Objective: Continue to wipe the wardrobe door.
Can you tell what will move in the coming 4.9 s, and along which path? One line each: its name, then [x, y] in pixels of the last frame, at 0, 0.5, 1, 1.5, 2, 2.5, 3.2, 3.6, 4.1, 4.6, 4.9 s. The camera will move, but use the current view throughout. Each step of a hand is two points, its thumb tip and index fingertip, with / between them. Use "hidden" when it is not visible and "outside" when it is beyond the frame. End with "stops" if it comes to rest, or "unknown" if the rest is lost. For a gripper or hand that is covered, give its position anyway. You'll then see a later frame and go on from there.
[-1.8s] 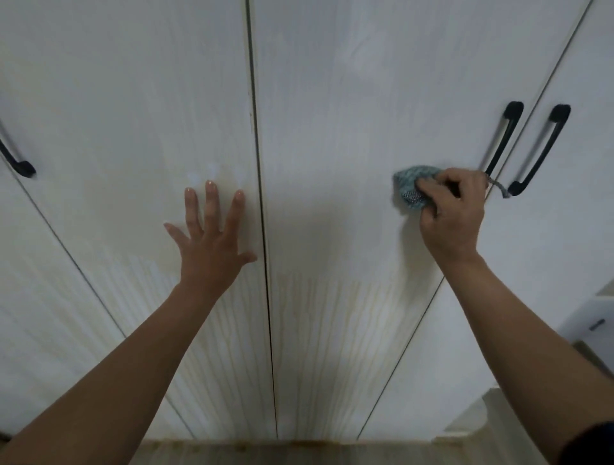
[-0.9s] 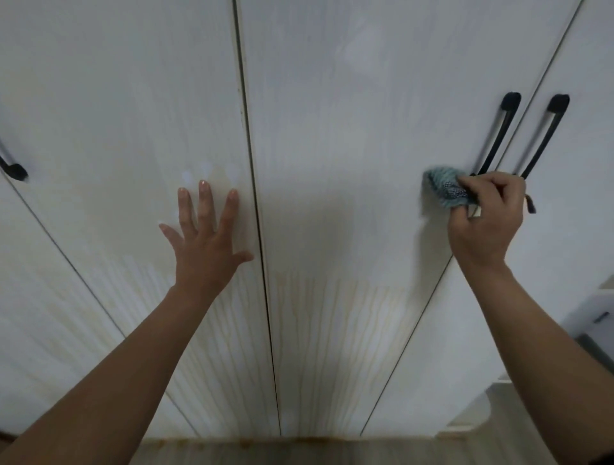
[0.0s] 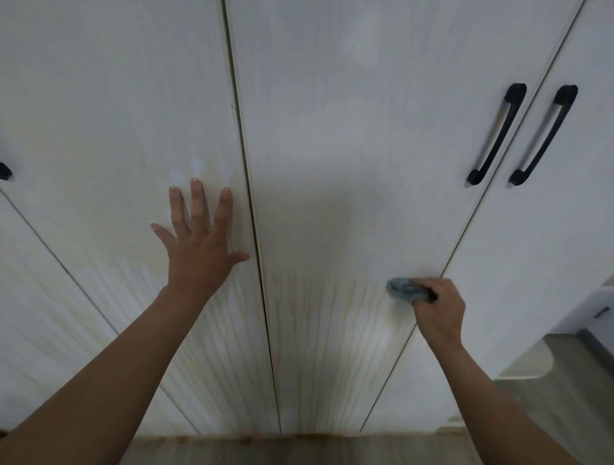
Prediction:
blue-gray cleaning cloth: [409, 290] [398, 274] [397, 295] [334, 292] [338, 282] [301, 255] [285, 254] [274, 318] [307, 265] [281, 336] [302, 288]
left hand: [248, 264]/[223, 191] [248, 263]/[223, 191] [249, 260]/[223, 190] [233, 285]/[214, 225] [235, 284]/[217, 225] [233, 285]/[219, 227] [234, 283]/[219, 227] [237, 285]/[215, 223] [239, 340]/[229, 285] [263, 342]/[245, 295] [267, 346]/[248, 305]
right hand: [420, 303]/[411, 284] [407, 287]/[404, 274] [400, 309]/[404, 293] [339, 308]/[337, 290] [333, 292]/[340, 280] [309, 271]/[310, 251] [302, 262]/[292, 247] [280, 326]/[277, 320] [321, 269]/[316, 256] [283, 337]/[279, 334] [314, 295]/[306, 286]

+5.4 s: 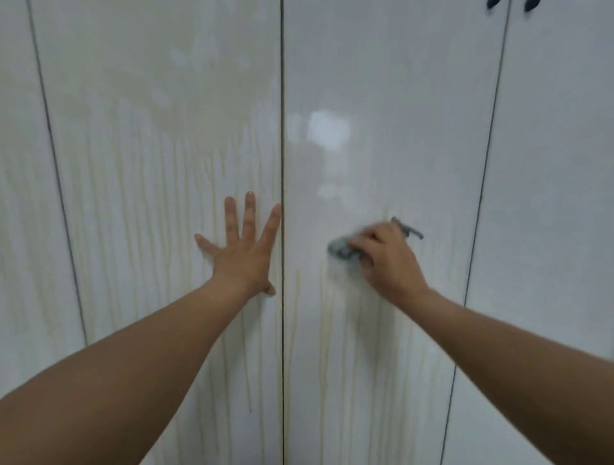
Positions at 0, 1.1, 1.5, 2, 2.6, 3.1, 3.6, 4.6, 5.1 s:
blue-gray cleaning cloth: [346, 249] [401, 203] [422, 225] [425, 308] [440, 293] [456, 257] [396, 340] [396, 234] [339, 339]
right hand: [360, 249]/[351, 241] [415, 208]/[412, 201] [441, 223]/[435, 218] [443, 320]/[435, 311] [452, 298]/[447, 290] [469, 271]/[466, 249] [411, 350]/[401, 335] [408, 247]/[401, 228] [350, 338]/[346, 333]

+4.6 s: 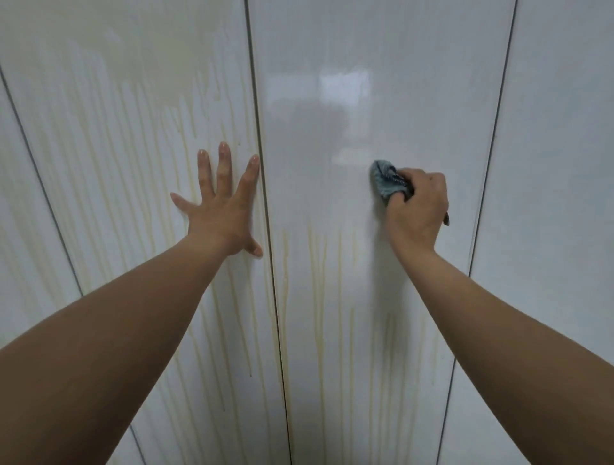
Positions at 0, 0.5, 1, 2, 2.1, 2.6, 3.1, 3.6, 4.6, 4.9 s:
blue-gray cleaning cloth: [390, 182] [332, 298] [308, 247] [286, 288] [289, 226] [293, 343] [305, 283] [345, 249] [378, 318] [399, 293]
right hand: [404, 195]/[396, 175] [345, 296]/[340, 291] [325, 247]/[317, 237] [294, 293]/[291, 287] [303, 226]/[295, 220] [300, 348]/[298, 344] [318, 278]/[315, 278] [362, 247]/[354, 241] [395, 314]/[388, 318] [420, 296]/[412, 289]

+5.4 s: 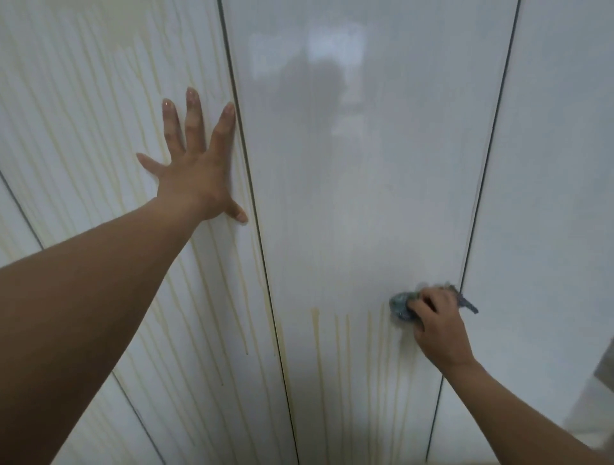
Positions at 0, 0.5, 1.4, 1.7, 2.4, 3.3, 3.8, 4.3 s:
blue-gray cleaning cloth: [406, 306] [438, 239] [455, 250] [436, 331] [391, 274] [397, 325] [405, 338] [395, 333]
left hand: [252, 228]/[229, 104] [255, 228]/[229, 104] [272, 344]/[239, 255] [253, 360]/[253, 269] [260, 348]/[249, 263] stops
right hand: [421, 316]/[414, 311] [458, 248]/[448, 237] [469, 265]/[462, 242] [449, 347]/[443, 331] [409, 284]/[397, 272] [410, 338]/[403, 328] [422, 352]/[410, 335] [406, 340]/[399, 324]

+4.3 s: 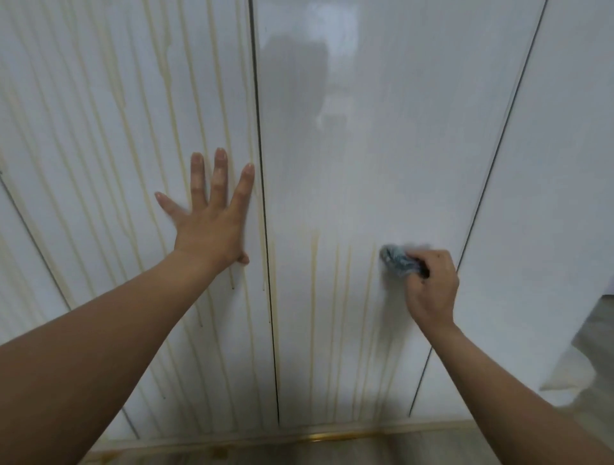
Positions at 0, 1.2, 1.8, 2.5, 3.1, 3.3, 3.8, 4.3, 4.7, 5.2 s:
blue-gray cleaning cloth: [402, 261] [351, 310] [336, 198] [338, 247] [330, 202] [308, 173] [308, 223] [309, 289] [312, 244] [308, 288]
left hand: [254, 267]/[245, 162] [244, 277]/[227, 190] [252, 343]/[214, 277] [251, 337]/[208, 276] stops
right hand: [414, 267]/[407, 252] [365, 310]/[361, 309] [355, 211]/[339, 191] [355, 265]/[344, 250] [338, 217]/[338, 202] [327, 188]/[314, 167] [322, 233]/[310, 213] [324, 290]/[316, 283] [328, 260]/[318, 242] [321, 297]/[314, 280]

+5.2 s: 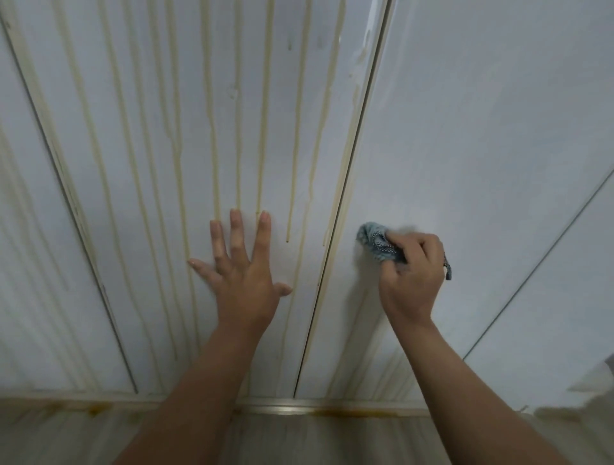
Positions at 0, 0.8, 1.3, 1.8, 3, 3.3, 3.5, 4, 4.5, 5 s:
blue-gray cleaning cloth: [380, 244] [378, 107] [368, 191] [324, 298] [301, 385] [388, 281] [376, 292] [364, 310] [346, 356] [320, 403]
left hand: [294, 294]/[257, 214] [294, 293]/[256, 213] [295, 294]/[257, 213] [295, 292]/[257, 214] [296, 291]/[259, 226] stops
right hand: [397, 256]/[388, 235] [397, 134]/[383, 104] [384, 206]/[375, 177] [336, 299]/[330, 292] [309, 397]/[307, 380] [401, 294]/[400, 275] [387, 302]/[385, 291] [379, 320]/[375, 309] [358, 362]/[354, 352] [329, 413]/[325, 405]

